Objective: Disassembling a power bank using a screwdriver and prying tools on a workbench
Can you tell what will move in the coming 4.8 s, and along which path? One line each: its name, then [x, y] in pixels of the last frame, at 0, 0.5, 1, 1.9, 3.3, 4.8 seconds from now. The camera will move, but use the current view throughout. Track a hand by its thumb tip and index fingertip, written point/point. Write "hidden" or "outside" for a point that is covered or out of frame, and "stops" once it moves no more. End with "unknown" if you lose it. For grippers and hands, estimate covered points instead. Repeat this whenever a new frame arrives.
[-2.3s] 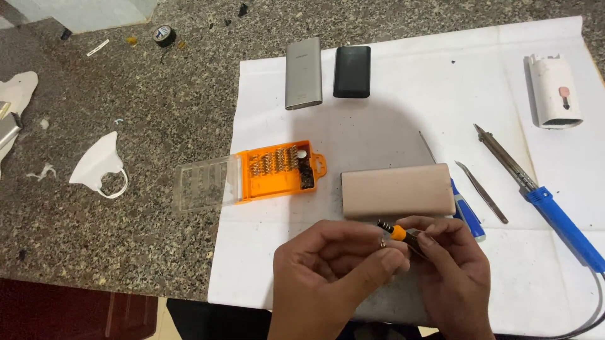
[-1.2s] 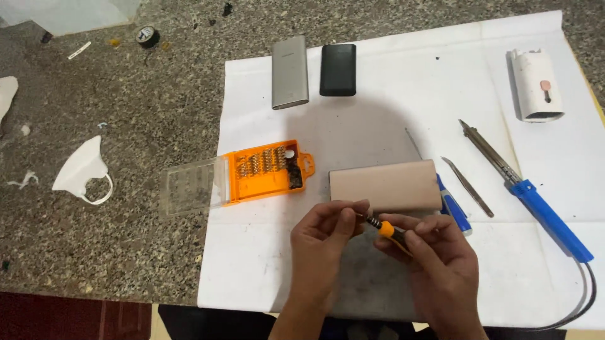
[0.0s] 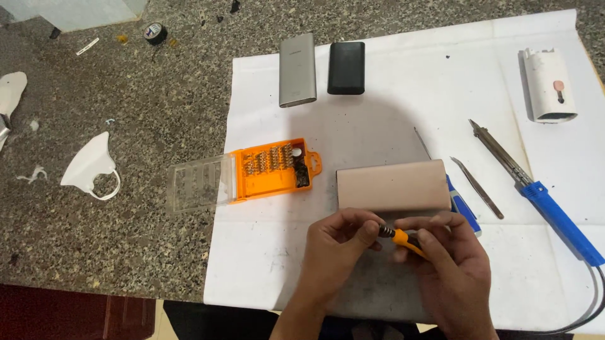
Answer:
orange and black screwdriver: [408, 242] [413, 241] [485, 237] [473, 112] [464, 116] [447, 95]
rose gold power bank: [393, 187] [393, 187] [394, 186] [380, 189] [378, 182] [390, 182]
small metal screwdriver bit: hidden hidden [478, 237] [403, 159] [403, 143] [386, 139]
left hand: [379, 225]/[380, 224] [386, 230]/[389, 227] [425, 232]/[401, 174] [385, 185]/[376, 146] [376, 183]/[372, 141] [384, 183]/[382, 142]
right hand: [423, 236]/[428, 228] [421, 238]/[436, 223] [514, 220]/[498, 205] [551, 62]/[488, 83] [534, 75]/[493, 89] [527, 38]/[476, 64]

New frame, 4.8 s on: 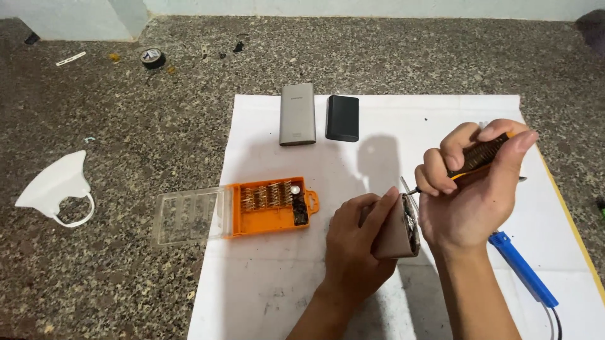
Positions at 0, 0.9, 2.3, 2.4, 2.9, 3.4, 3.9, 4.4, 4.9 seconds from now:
orange and black screwdriver: [463, 164] [471, 163] [502, 229] [498, 228] [489, 229] [495, 236] [503, 249] [505, 250] [505, 256]
small metal screwdriver bit: [409, 194] [415, 196] [436, 250] [431, 251] [425, 251] [427, 255] [430, 263] [428, 259] [431, 265]
left hand: [388, 228]/[393, 192] [392, 233]/[398, 194] [389, 235]/[394, 192] [388, 228]/[394, 194] [386, 230]/[395, 194] [388, 225]/[397, 196] [393, 231]/[402, 200] [390, 232]/[400, 197] [395, 230]/[405, 201]
right hand: [530, 135]/[485, 143] [532, 140]/[493, 138] [595, 195]/[545, 216] [586, 194]/[536, 218] [573, 198]/[523, 221] [577, 207]/[524, 230] [592, 249]/[535, 233] [592, 253]/[537, 237] [592, 252]/[520, 247]

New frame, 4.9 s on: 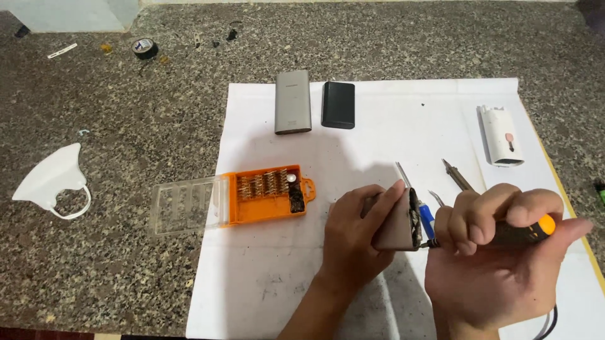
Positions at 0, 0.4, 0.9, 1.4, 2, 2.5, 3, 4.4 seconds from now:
orange and black screwdriver: [497, 234] [499, 234] [500, 233] [500, 231] [499, 238] [498, 232] [499, 246] [530, 251]
small metal screwdriver bit: [423, 246] [423, 245] [425, 246] [424, 245] [426, 244] [423, 243] [424, 243] [476, 231]
left hand: [390, 215]/[400, 185] [390, 212]/[401, 184] [390, 216]/[402, 187] [388, 219]/[402, 188] [390, 214]/[401, 186] [390, 216]/[400, 185] [389, 215]/[398, 181] [436, 238]/[405, 186]
right hand: [584, 227]/[513, 225] [593, 229]/[516, 223] [583, 216]/[522, 221] [583, 221]/[523, 216] [569, 250]/[546, 207] [501, 247]/[564, 197] [469, 228]/[511, 234] [552, 232]/[525, 231]

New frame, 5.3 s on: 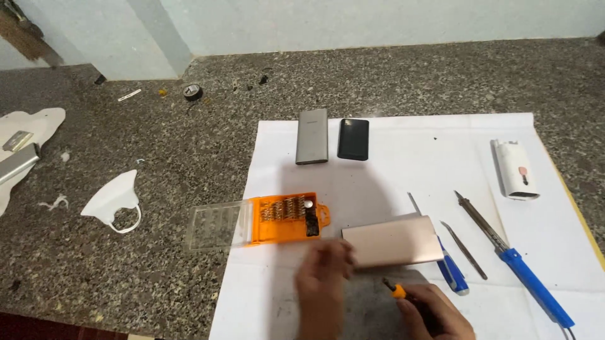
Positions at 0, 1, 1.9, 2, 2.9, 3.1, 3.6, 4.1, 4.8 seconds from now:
left hand: [332, 257]/[341, 255] [255, 215]/[264, 195] [259, 208]/[260, 205] [260, 212]/[259, 207] [282, 221]/[264, 209] stops

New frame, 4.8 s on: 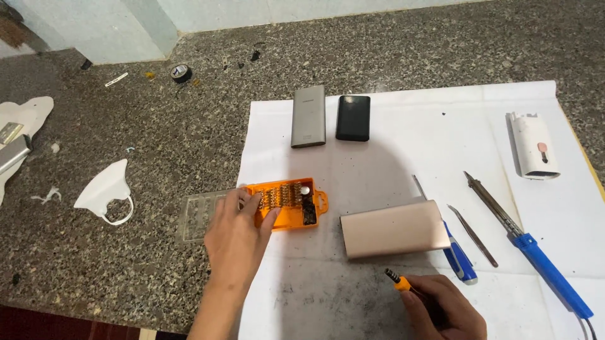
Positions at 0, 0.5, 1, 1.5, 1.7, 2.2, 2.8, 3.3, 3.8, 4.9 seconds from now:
orange and black screwdriver: [417, 296] [419, 298] [419, 298] [417, 297] [416, 297] [416, 296] [491, 217] [484, 120] stops
rose gold power bank: [394, 229] [394, 229] [394, 229] [394, 229] [394, 229] [394, 229] [402, 227] [367, 233] [377, 237] [386, 254]
blue-handled screwdriver: [447, 230] [447, 230] [447, 230] [447, 230] [447, 230] [447, 230] [447, 230] [447, 230] [467, 229] [403, 228]
left hand: [275, 212]/[259, 199] [276, 212]/[258, 198] [277, 212]/[260, 206] [277, 213]/[264, 193] [276, 209]/[263, 194] [282, 212]/[265, 197] [421, 249]/[402, 199] [381, 237]/[363, 198] [389, 247]/[377, 204] [388, 260]/[392, 221]
right hand: [404, 292]/[402, 279] [405, 291]/[402, 281] [403, 291]/[403, 279] [401, 292]/[401, 281] [402, 292]/[401, 279] [399, 291]/[399, 280] [479, 217]/[485, 199] [462, 221]/[475, 196] [483, 253]/[512, 234] [471, 250]/[486, 234]

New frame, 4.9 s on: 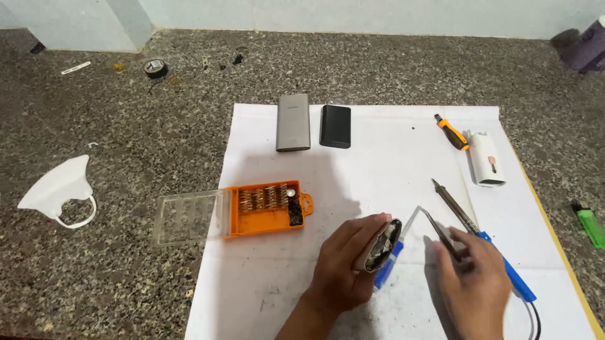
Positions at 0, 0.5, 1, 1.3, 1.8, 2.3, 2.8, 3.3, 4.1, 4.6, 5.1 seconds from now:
rose gold power bank: [377, 246] [379, 247] [383, 251] [384, 250] [388, 252] [391, 255] [388, 251] [389, 250] [382, 240] [379, 232] [378, 233]
curved metal tweezers: [445, 241] [446, 243] [439, 275] [437, 280] [434, 272] [441, 275] [443, 264] [444, 265] [419, 265] [427, 259] [413, 258]
left hand: [380, 252]/[383, 217] [374, 248]/[385, 219] [382, 242]/[384, 219] [385, 245]/[384, 218] [383, 246]/[388, 221] [389, 245]/[393, 223] [383, 243]/[390, 220] [385, 242]/[391, 219] [376, 234]/[381, 209] [371, 231]/[374, 205] [373, 232]/[373, 205]
right hand: [440, 246]/[451, 232] [448, 247]/[447, 238] [431, 282]/[431, 264] [431, 278]/[426, 263] [430, 273]/[422, 260] [437, 287]/[428, 271] [446, 275]/[432, 270] [444, 275]/[432, 276] [416, 270]/[406, 256] [427, 263]/[418, 247] [413, 261]/[404, 247]

